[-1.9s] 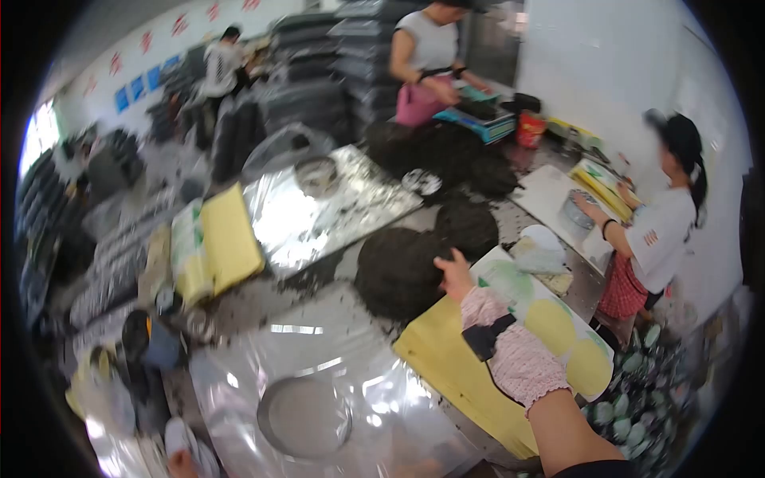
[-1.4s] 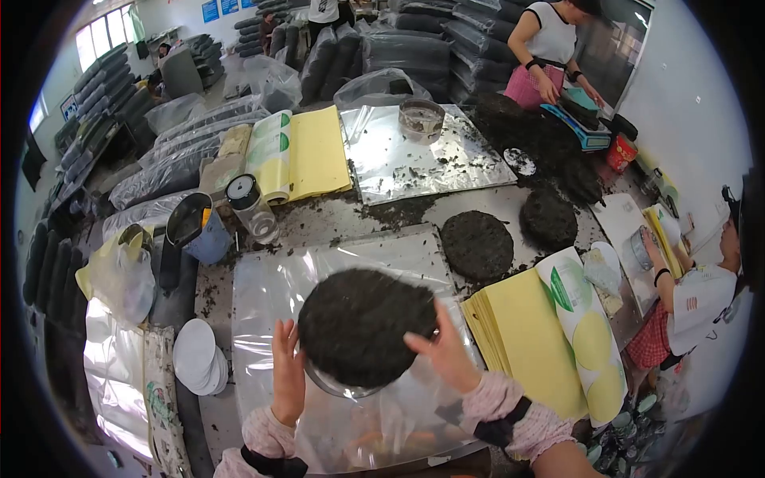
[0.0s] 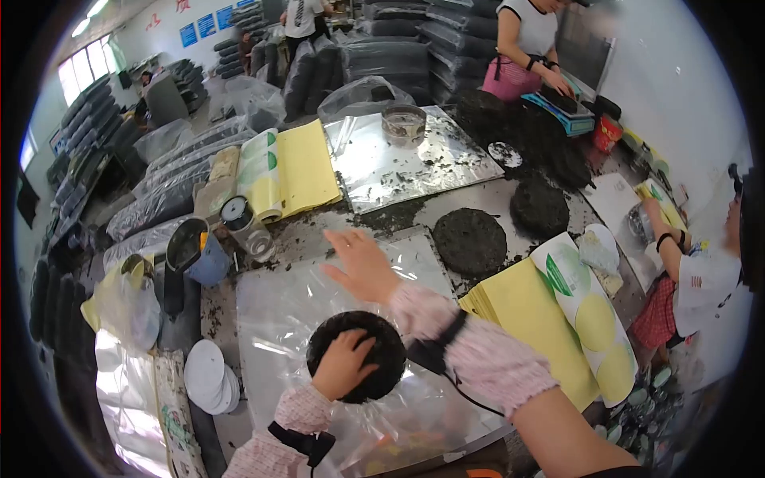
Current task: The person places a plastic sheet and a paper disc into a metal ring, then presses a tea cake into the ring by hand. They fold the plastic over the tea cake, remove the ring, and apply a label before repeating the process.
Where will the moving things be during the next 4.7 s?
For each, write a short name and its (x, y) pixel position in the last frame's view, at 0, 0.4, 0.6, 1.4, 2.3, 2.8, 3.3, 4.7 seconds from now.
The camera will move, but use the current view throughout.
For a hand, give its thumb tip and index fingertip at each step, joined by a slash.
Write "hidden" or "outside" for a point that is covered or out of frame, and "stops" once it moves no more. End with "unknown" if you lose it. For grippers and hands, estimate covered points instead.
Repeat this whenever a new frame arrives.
flat dark tea cake: (470, 241) (465, 234) (449, 228) (351, 349) (369, 338) hidden hidden (356, 358)
left hand: (375, 367)/(371, 339) (377, 361)/(371, 332) (350, 352)/(340, 326) (364, 362)/(377, 334) (398, 271)/(388, 233) unknown
right hand: (329, 265)/(336, 248) (465, 266)/(464, 243) (455, 262)/(453, 240) (345, 391)/(335, 343) (326, 383)/(316, 342) unknown

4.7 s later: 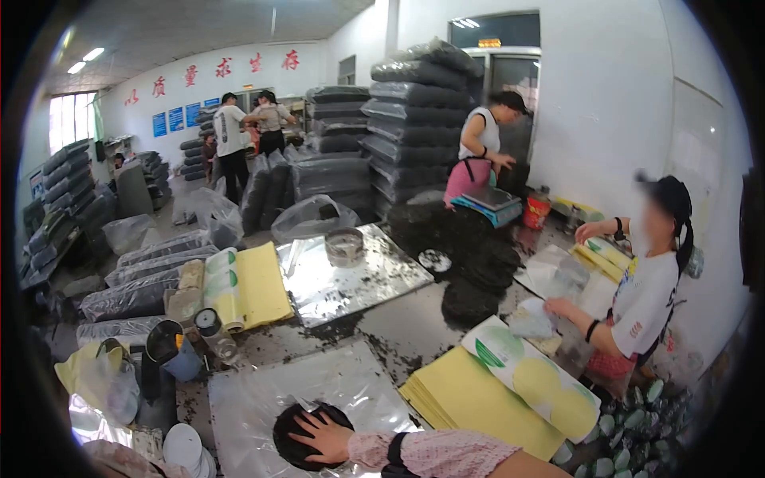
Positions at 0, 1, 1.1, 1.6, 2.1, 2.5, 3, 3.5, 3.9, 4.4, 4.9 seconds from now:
clear plastic sheet: (313, 418) (319, 441) (327, 434) (303, 424) (310, 430) (314, 433) stops
round green label: hidden hidden hidden hidden hidden hidden hidden (550, 301) (307, 434) stops
label backing sheet: (532, 376) (532, 376) (532, 376) (532, 376) (532, 376) (532, 376) (532, 376) (524, 348) (528, 376) stops
right hand: (308, 459)/(292, 434) (389, 410)/(392, 400) (395, 415)/(394, 407) (320, 433)/(319, 410) (307, 445)/(298, 428) (322, 444)/(321, 436) (445, 383)/(445, 375) (529, 309)/(529, 312) (333, 467)/(323, 426) (303, 455)/(289, 424) (306, 461)/(291, 431)

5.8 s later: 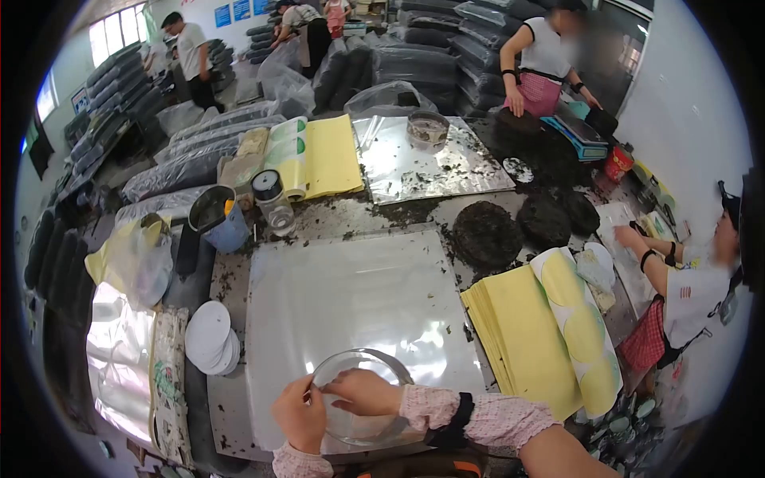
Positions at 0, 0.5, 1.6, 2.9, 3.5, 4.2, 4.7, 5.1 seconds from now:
metal ring mold: (362, 396) (357, 389) (353, 341) stops
thick dark tea cake: (486, 234) (486, 234) (486, 234) (486, 234) (468, 241) (359, 322) (325, 324) (345, 325)
white paper disc: hidden hidden (212, 329) (211, 330) (316, 314) (312, 338) hidden hidden
left hand: (315, 385)/(311, 375) (285, 441)/(285, 433) (291, 436)/(293, 434) (215, 343)/(213, 343) (312, 354)/(316, 344) (330, 360)/(297, 312) (278, 326)/(268, 304) (310, 330)/(290, 306)
right hand: (336, 408)/(325, 388) (390, 423)/(391, 399) (372, 387)/(381, 358) (500, 238)/(501, 242) (496, 250)/(496, 244) (390, 347)/(421, 295) (374, 327)/(379, 306) (392, 325)/(399, 301)

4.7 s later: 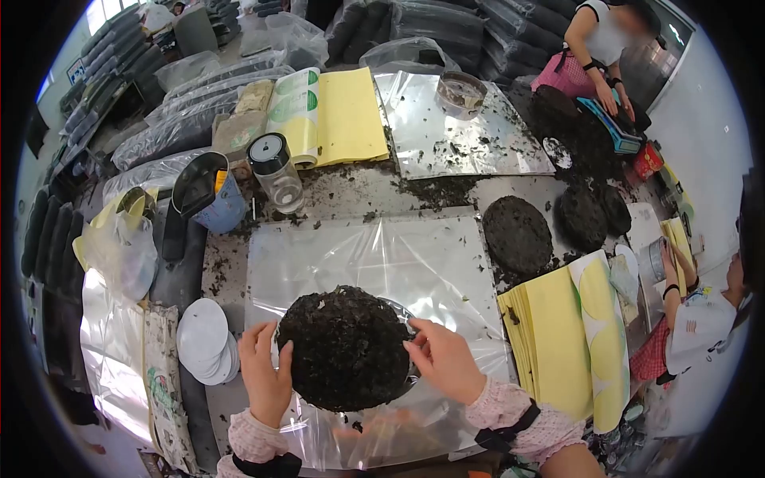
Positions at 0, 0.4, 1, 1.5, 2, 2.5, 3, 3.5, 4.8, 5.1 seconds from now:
thick dark tea cake: (347, 348) (373, 357) (374, 348) (385, 347) hidden hidden hidden hidden hidden hidden
flat dark tea cake: (518, 235) (518, 235) (518, 235) (522, 232) (371, 354) (371, 347) (373, 347) (369, 345) (385, 349) (377, 351)
left hand: (287, 346)/(273, 321) (326, 349)/(300, 320) (367, 377)/(359, 321) (390, 373)/(391, 330) (327, 349)/(317, 317) (378, 358)/(393, 324) (374, 364)/(396, 325) (257, 378)/(245, 359) (369, 338)/(352, 320) (393, 380)/(395, 336)
right hand: (407, 350)/(413, 322) (429, 347)/(439, 317) (381, 354)/(377, 313) (518, 264)/(520, 234) (402, 413)/(387, 384) (356, 390)/(354, 331) (361, 382)/(353, 339) (561, 320)/(557, 300) (378, 379)/(371, 350) (391, 375)/(382, 362)

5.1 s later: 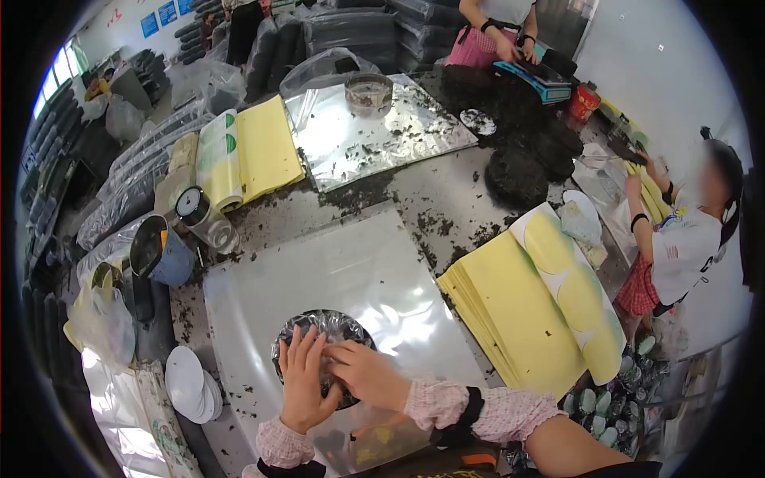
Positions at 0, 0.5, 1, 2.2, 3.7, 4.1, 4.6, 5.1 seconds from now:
metal ring mold: (326, 358) (326, 358) (326, 358) (326, 358) (369, 415) (346, 411) (344, 402) (338, 407)
flat dark tea cake: (325, 357) (326, 358) (325, 355) (324, 356) (285, 385) hidden hidden hidden
clear plastic sheet: (325, 355) (310, 357) (301, 348) (333, 350) (293, 370) hidden hidden hidden
round green label: hidden hidden (616, 340) (319, 360) (285, 390) hidden hidden hidden
left hand: (338, 381)/(325, 339) (348, 378)/(334, 332) (353, 377)/(328, 339) (354, 383)/(344, 349) (331, 426)/(326, 410) (286, 441)/(280, 434) (297, 476)/(291, 471) outside/(286, 473)
right hand: (337, 377)/(325, 367) (508, 274)/(523, 262) (556, 352)/(563, 339) (340, 399)/(328, 343) (315, 408)/(294, 382) (386, 422)/(371, 390) (383, 438)/(392, 421) (384, 440)/(387, 427)

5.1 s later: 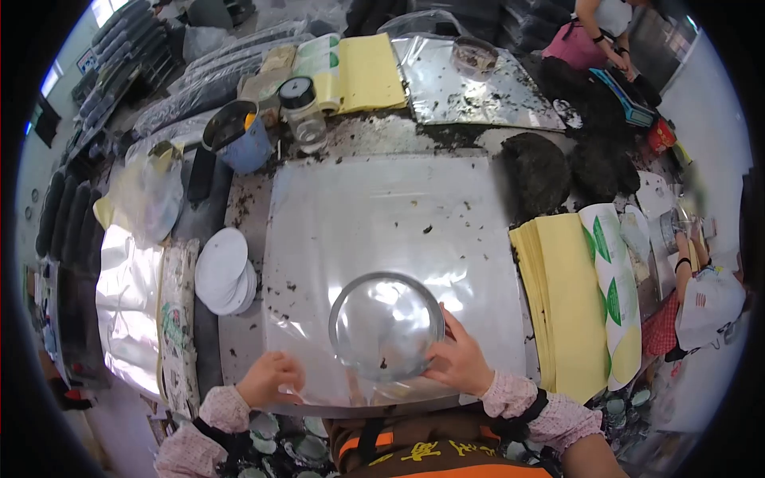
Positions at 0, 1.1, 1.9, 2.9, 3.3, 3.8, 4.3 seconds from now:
metal ring mold: (386, 326) (393, 263) stops
thick dark tea cake: (534, 171) (534, 171) (534, 163) (392, 271) (386, 274) (390, 269) hidden
flat dark tea cake: hidden hidden hidden (533, 169) (533, 169) (533, 169) (403, 224)
white paper disc: (221, 264) (224, 258) (258, 238) hidden hidden hidden hidden
left hand: (298, 399)/(298, 389) (233, 279)/(230, 275) (257, 266)/(256, 256) (384, 310)/(372, 234) (380, 303)/(373, 240) (403, 267)/(402, 223) (315, 210)/(334, 187)
right hand: (421, 373)/(431, 358) (549, 237)/(550, 202) (529, 177)/(535, 156) (412, 268)/(401, 223) (401, 269)/(401, 233) (465, 164)/(469, 141) (439, 271)/(421, 241)

